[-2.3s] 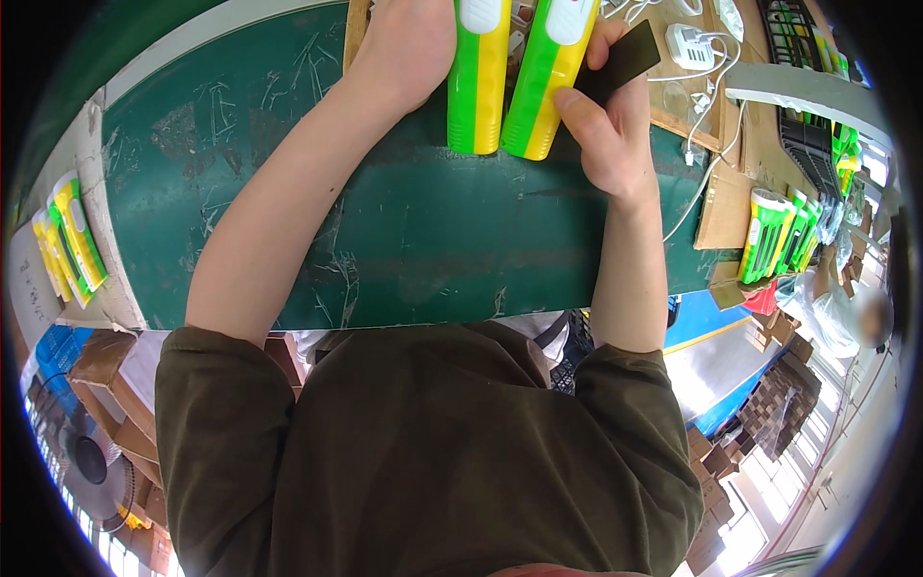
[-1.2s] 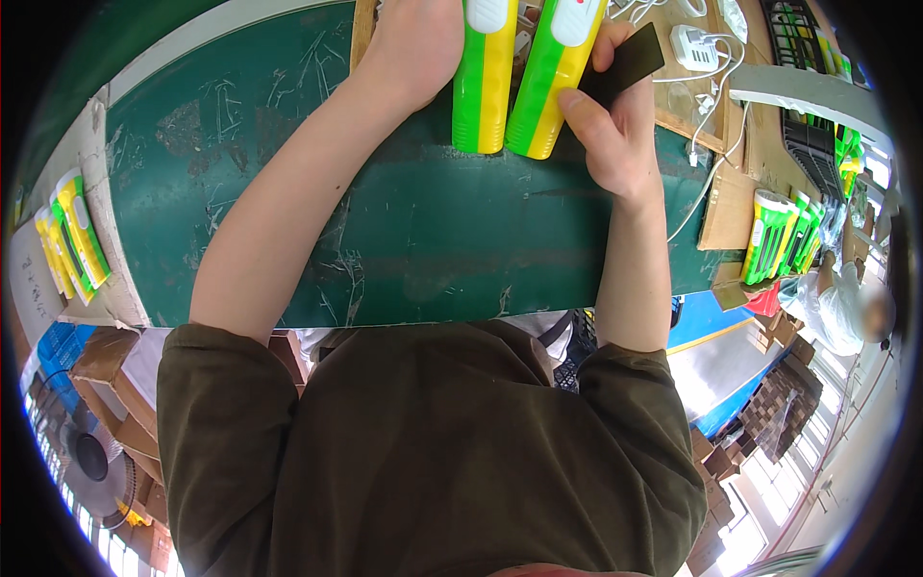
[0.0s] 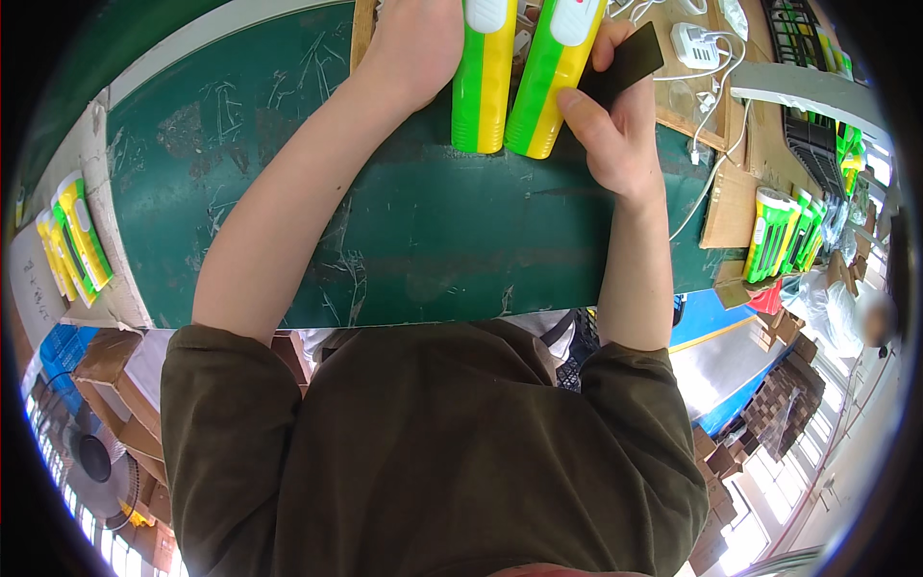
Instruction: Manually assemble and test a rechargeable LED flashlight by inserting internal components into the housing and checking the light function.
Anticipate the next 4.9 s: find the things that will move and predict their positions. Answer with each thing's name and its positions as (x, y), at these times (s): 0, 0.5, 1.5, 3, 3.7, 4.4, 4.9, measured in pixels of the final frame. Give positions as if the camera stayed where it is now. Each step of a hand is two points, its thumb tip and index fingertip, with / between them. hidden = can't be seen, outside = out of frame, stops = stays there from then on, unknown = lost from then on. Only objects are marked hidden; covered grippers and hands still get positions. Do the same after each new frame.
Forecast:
green and yellow flashlight: (485, 61) (483, 60) (483, 63) (482, 63) (486, 6) (484, 30) (472, 40)
green and yellow flashlight: (557, 66) (554, 67) (554, 68) (553, 67) outside stops
small black card: (627, 61) (625, 61) (627, 60) (626, 59) (646, 67) (581, 14) outside
right hand: (566, 98)/(588, 58) (560, 95)/(590, 57) (567, 94)/(595, 51) (565, 93)/(597, 55) (584, 39)/(619, 12) outside outside

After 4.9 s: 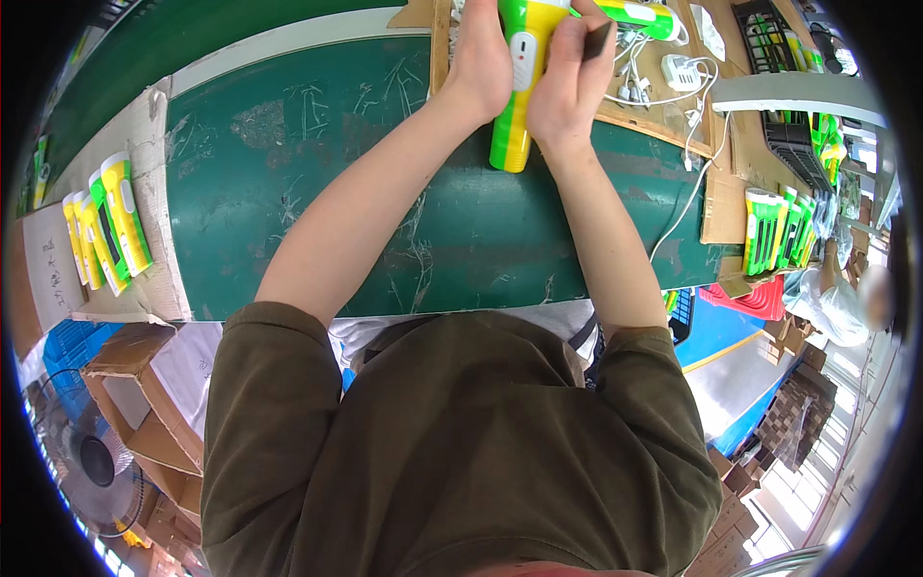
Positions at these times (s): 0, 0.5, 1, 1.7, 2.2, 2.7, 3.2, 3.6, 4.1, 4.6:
green and yellow flashlight: (521, 75) (517, 68) (509, 60) (526, 69) (503, 57) (528, 72) (534, 82) (533, 97) (583, 94) (590, 87)
small black card: (596, 42) (640, 70) (610, 72) (591, 72) (531, 72) (566, 82) (575, 82) (584, 85) (641, 76) (648, 86)
left hand: outside outside/(562, 12) outside/(551, 20) outside outside outside outside outside (596, 49)/(597, 21) (581, 93)/(600, 33)
right hand: (574, 18)/outside (607, 48)/(601, 27) (585, 62)/(603, 61) (558, 65)/(574, 67) (485, 98)/(532, 40) (502, 118)/(558, 85) (534, 91)/(563, 91) (532, 97)/(565, 88) (615, 67)/(585, 28) (613, 99)/(615, 69)

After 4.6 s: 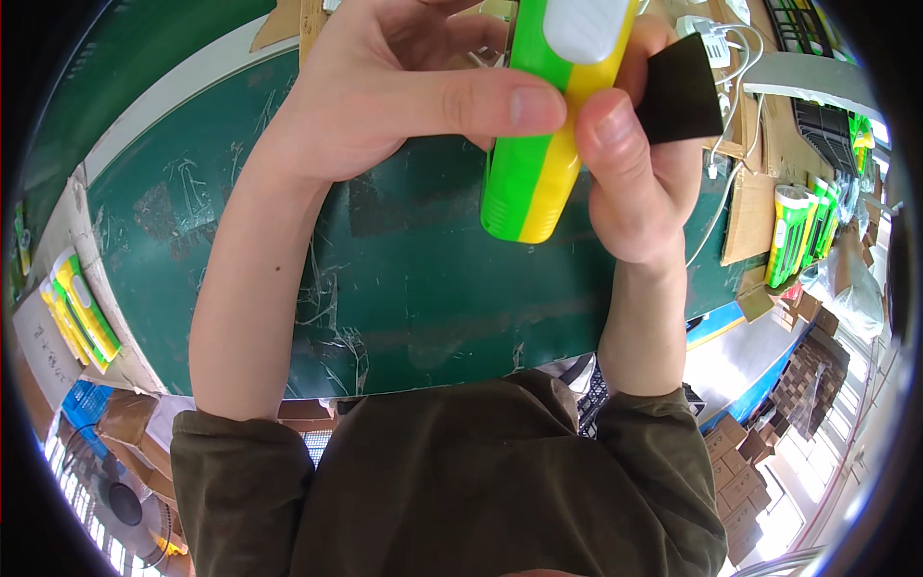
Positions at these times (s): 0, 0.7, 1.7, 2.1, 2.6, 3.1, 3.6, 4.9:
green and yellow flashlight: (555, 94) (511, 15) (659, 305) (644, 226) hidden hidden hidden hidden
green and yellow flashlight: (88, 307) (88, 307) (88, 307) (88, 307) (88, 307) (88, 307) (79, 250) (419, 25)
small black card: (678, 92) hidden hidden hidden hidden hidden hidden (546, 81)
left hand: (532, 120)/outside outside outside outside (419, 75)/(418, 68) (99, 283)/(74, 300) (104, 257)/(95, 257) outside
right hand: (601, 127)/(606, 50) (531, 74)/(549, 47) (644, 302)/(647, 313) (626, 230)/(634, 236) (598, 241)/(601, 235) (553, 227)/(555, 228) (595, 266)/(597, 275) (532, 83)/(556, 69)

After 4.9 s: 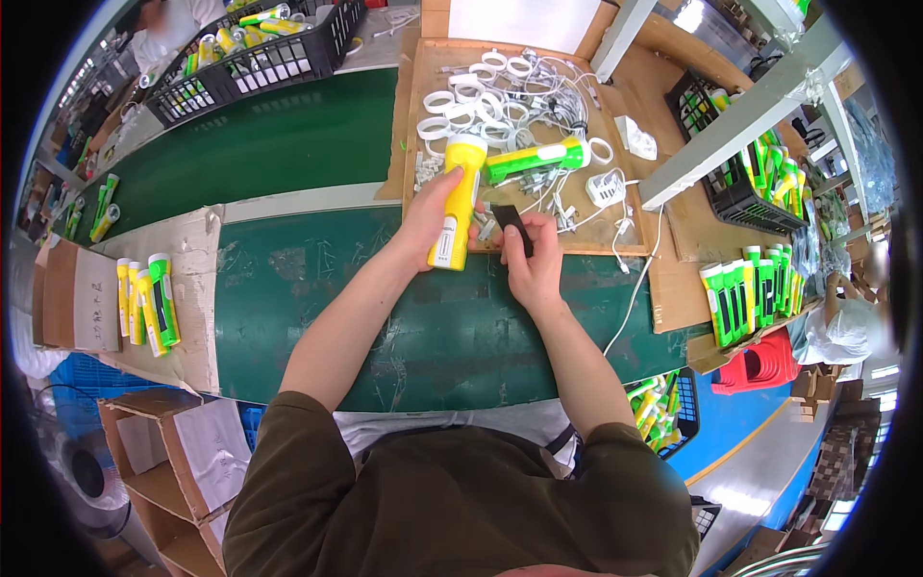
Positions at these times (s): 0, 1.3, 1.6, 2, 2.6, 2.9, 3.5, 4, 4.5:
green and yellow flashlight: (457, 202) (460, 206) (461, 205) (481, 206) (468, 210) (463, 202) (467, 202) (473, 211) (474, 217)
small black card: (512, 229) (502, 270) (503, 270) (515, 243) (525, 251) (522, 250) (531, 244) (522, 226) (518, 232)
left hand: (456, 170)/(470, 184) (447, 159)/(465, 170) (448, 162)/(473, 174) (487, 193)/(481, 181) (471, 182)/(481, 196) (463, 170)/(476, 190) (473, 181)/(478, 184) (475, 187)/(480, 181) (467, 176)/(488, 193)
right hand: (505, 231)/(517, 223) (480, 281)/(475, 258) (471, 277)/(496, 247) (472, 236)/(506, 243) (493, 240)/(518, 253) (490, 238)/(516, 250) (501, 240)/(521, 236) (505, 225)/(495, 233) (499, 232)/(492, 234)

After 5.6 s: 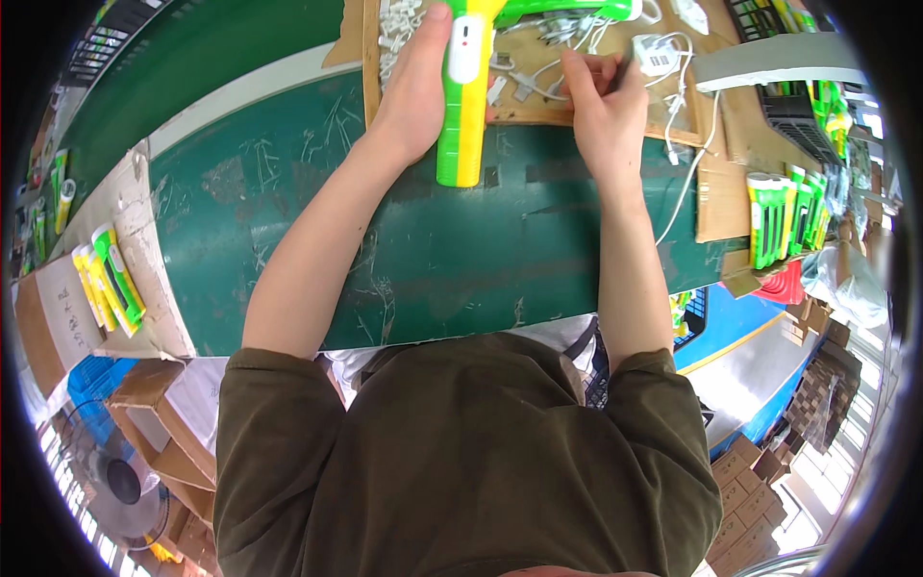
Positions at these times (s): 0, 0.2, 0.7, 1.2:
green and yellow flashlight: (570, 6) (570, 6) (544, 9) (553, 20)
green and yellow flashlight: (464, 84) (468, 71) (469, 62) (472, 56)
small black card: (623, 66) (627, 15) outside (619, 13)
left hand: (426, 7)/(487, 44) (431, 1)/(498, 39) outside/(494, 22) outside/(487, 19)
right hand: (563, 55)/(586, 80) (571, 8)/(593, 31) outside (571, 20)/(541, 7)

